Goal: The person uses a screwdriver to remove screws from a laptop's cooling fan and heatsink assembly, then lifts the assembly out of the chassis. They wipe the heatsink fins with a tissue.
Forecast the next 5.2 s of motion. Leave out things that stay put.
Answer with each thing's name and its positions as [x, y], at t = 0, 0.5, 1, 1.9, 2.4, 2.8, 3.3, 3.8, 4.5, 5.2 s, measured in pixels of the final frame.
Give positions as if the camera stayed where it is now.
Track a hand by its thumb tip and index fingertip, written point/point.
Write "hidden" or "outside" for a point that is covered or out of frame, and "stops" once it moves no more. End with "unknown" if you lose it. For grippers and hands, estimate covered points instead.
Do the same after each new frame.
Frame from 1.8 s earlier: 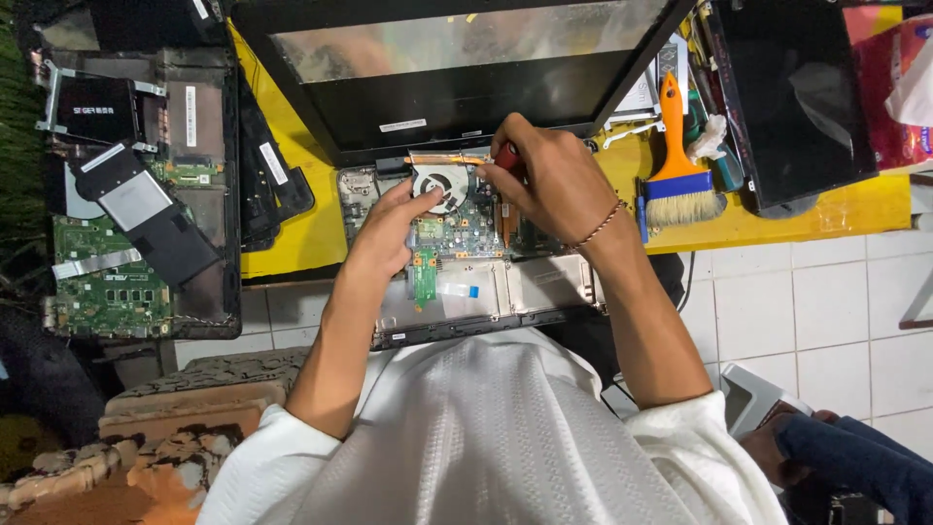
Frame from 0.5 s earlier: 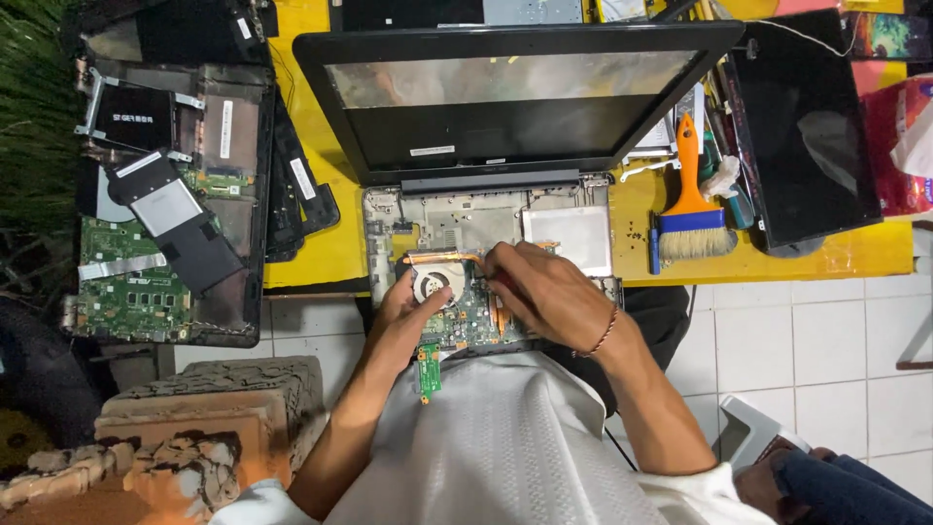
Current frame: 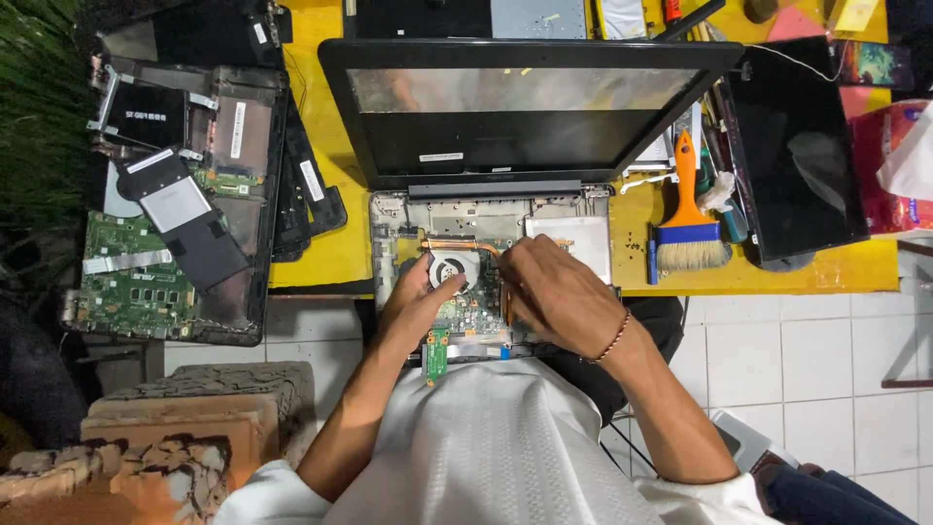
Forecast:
small red-handled screwdriver: [506, 264] [514, 260] [511, 261] [512, 259] [518, 262] [525, 271] [541, 269] [538, 271] [526, 266] [522, 227]
right hand: [512, 294]/[509, 275] [510, 274]/[519, 266] [502, 289]/[513, 270] [505, 276]/[515, 266] [499, 275]/[520, 269] [511, 282]/[508, 267] [534, 281]/[532, 260] [530, 282]/[524, 260] [521, 279]/[508, 257] [530, 237]/[534, 230]

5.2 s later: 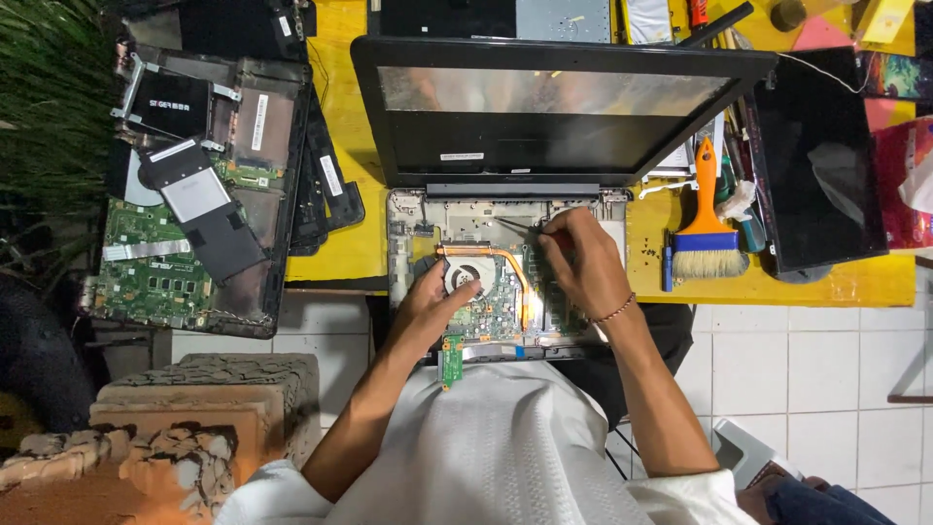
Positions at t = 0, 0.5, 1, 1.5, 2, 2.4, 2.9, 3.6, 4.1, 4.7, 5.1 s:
small red-handled screwdriver: [536, 230] [542, 235] [547, 239] [553, 244] [582, 256] [570, 244] [558, 237] [557, 234] [561, 239] [558, 231] [565, 236]
left hand: [462, 296]/[453, 276] [474, 290]/[441, 272] [472, 290]/[444, 273] [464, 288]/[439, 268] [472, 275]/[436, 263] [470, 274]/[435, 261] [468, 261]/[436, 259] stops
right hand: [543, 241]/[549, 234] [539, 250]/[502, 224] [524, 245]/[506, 229] [561, 251]/[552, 240] [567, 259]/[571, 250] [558, 254]/[557, 234] [545, 245]/[543, 227] [555, 256]/[555, 235] [543, 243]/[544, 226] [544, 245]/[551, 224] [553, 240]/[550, 228]

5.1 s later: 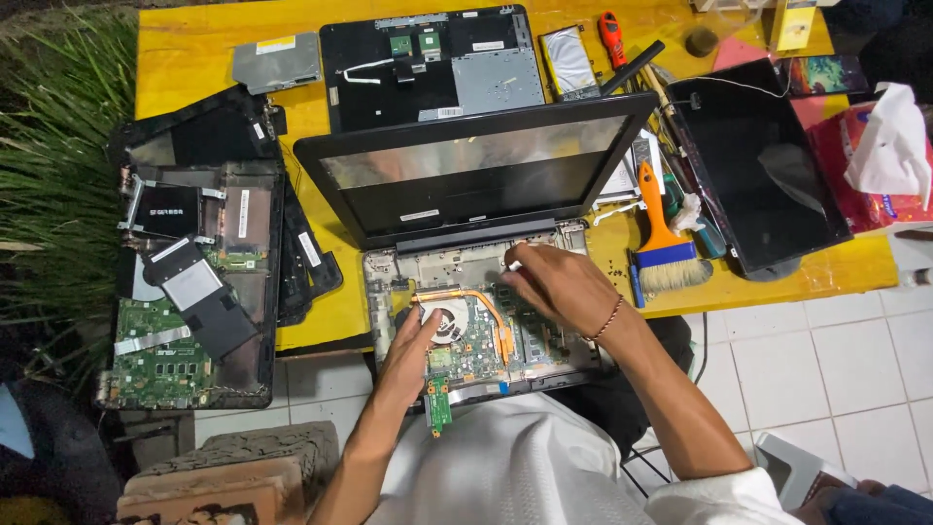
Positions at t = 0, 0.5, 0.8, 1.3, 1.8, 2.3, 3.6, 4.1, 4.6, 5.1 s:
small red-handled screwdriver: [525, 273] [522, 271] [519, 274] [519, 271] [527, 270] [540, 266] hidden [514, 249] [511, 280] [506, 283]
left hand: [443, 308]/[415, 309] [442, 308]/[413, 310] [442, 306]/[413, 308] [442, 308]/[414, 309] [442, 310]/[417, 308] [438, 308]/[414, 308] [435, 310]/[414, 310] [435, 310]/[413, 310] [422, 313]/[422, 305] [414, 307]/[421, 302]
right hand: [514, 278]/[511, 268] [512, 292]/[509, 262] [512, 290]/[505, 267] [513, 285]/[505, 267] [511, 282]/[507, 257] [524, 274]/[516, 261] [498, 286]/[473, 272] [526, 268]/[515, 245] [499, 292]/[496, 282] [496, 298]/[493, 285]

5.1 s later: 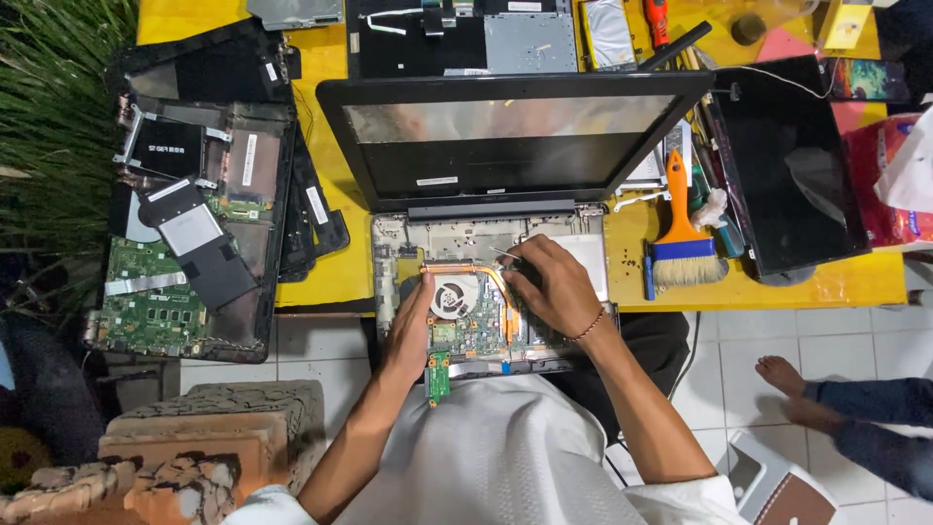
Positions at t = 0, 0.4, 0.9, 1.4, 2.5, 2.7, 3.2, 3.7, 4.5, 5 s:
small red-handled screwdriver: [520, 262] [507, 262] [496, 256] [498, 257] [496, 254] [498, 255] [505, 262] [526, 254] hidden hidden
left hand: [424, 278]/[429, 272] [426, 273]/[427, 271] [425, 273]/[429, 277] [427, 271]/[429, 277] [427, 269]/[428, 275] [428, 270]/[429, 277] [440, 278]/[425, 274] [463, 286]/[441, 263] [403, 274]/[455, 258] [464, 294]/[493, 259]
right hand: [508, 276]/[507, 263] [493, 278]/[497, 268] [489, 276]/[495, 266] [490, 276]/[494, 264] [494, 275]/[495, 270] [492, 278]/[493, 271] [489, 276]/[490, 273] [500, 267]/[504, 274] [505, 297]/[513, 296] [519, 326]/[529, 300]

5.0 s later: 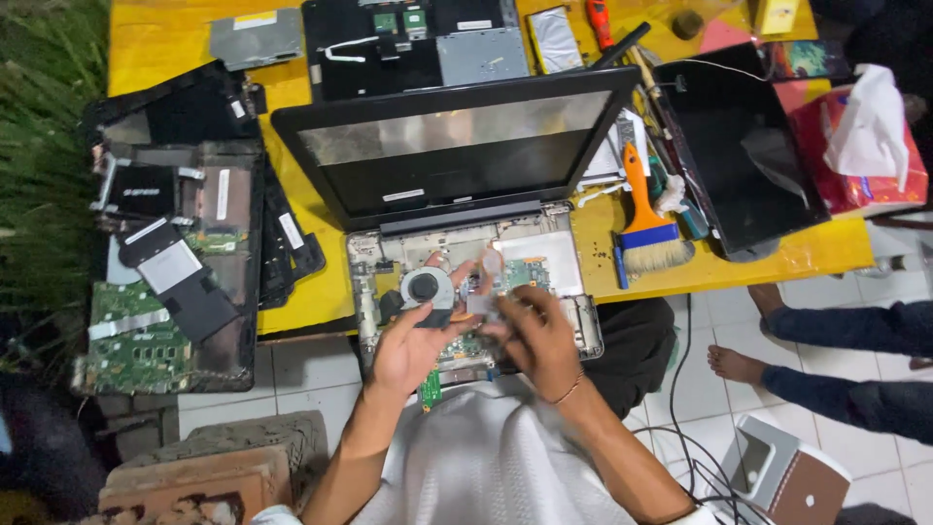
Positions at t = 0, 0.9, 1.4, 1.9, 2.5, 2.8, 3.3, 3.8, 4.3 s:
cooling fan and copper heatsink assembly: [437, 292] [440, 286] [437, 287] [429, 281] [427, 268] [427, 275] [426, 281] stops
crumpled white tissue: [668, 197] [668, 197] [668, 197] [681, 188] [500, 295] [470, 293] [470, 291] [474, 292] [478, 294]
left hand: [433, 297]/[458, 261] [448, 323]/[460, 301] [452, 326]/[459, 289] [445, 293]/[462, 256] [451, 285]/[451, 239] [452, 286]/[449, 242] stops
right hand: [493, 324]/[499, 298] [581, 246]/[587, 233] [576, 242]/[585, 233] [674, 192]/[683, 190] [497, 271]/[496, 267] [475, 275]/[478, 268] [462, 273]/[473, 268] [463, 278]/[478, 272] [469, 277]/[477, 271]

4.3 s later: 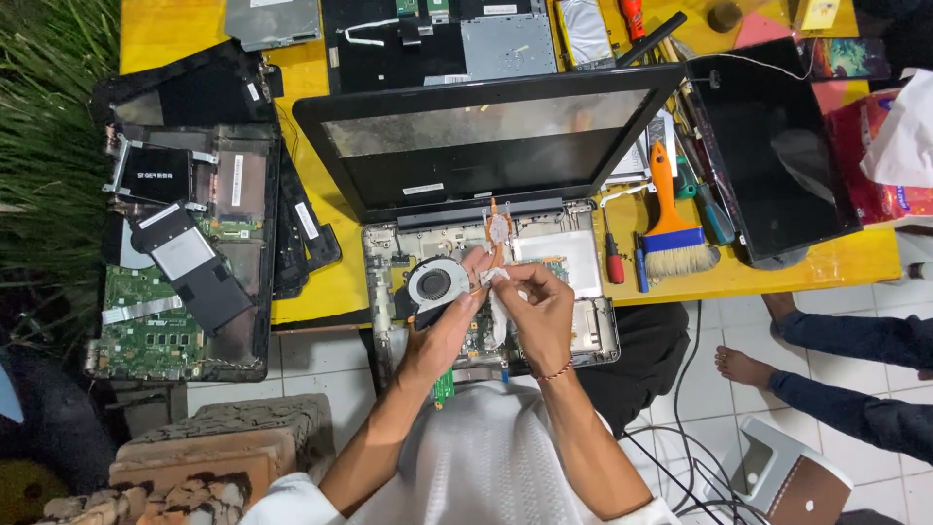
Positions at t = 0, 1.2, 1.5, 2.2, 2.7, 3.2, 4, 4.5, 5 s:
cooling fan and copper heatsink assembly: [446, 284] [481, 292] stops
crumpled white tissue: [497, 296] [550, 288] [543, 269] [518, 255] [522, 257] [519, 258] [522, 262] [524, 275] [525, 263]
left hand: [474, 293]/[472, 246] [380, 277]/[477, 243] [481, 250]/[495, 265] [481, 254]/[482, 300] [477, 254]/[477, 300] [472, 263]/[476, 295] [469, 248]/[482, 255] [467, 246]/[481, 266] [475, 251]/[483, 271]
right hand: [489, 279]/[498, 273] [520, 261]/[520, 247] [509, 265]/[500, 250] [497, 253]/[513, 228] [496, 247]/[508, 238] [493, 249]/[505, 245] [500, 250]/[501, 244] [517, 240]/[507, 231] [507, 248]/[513, 243]

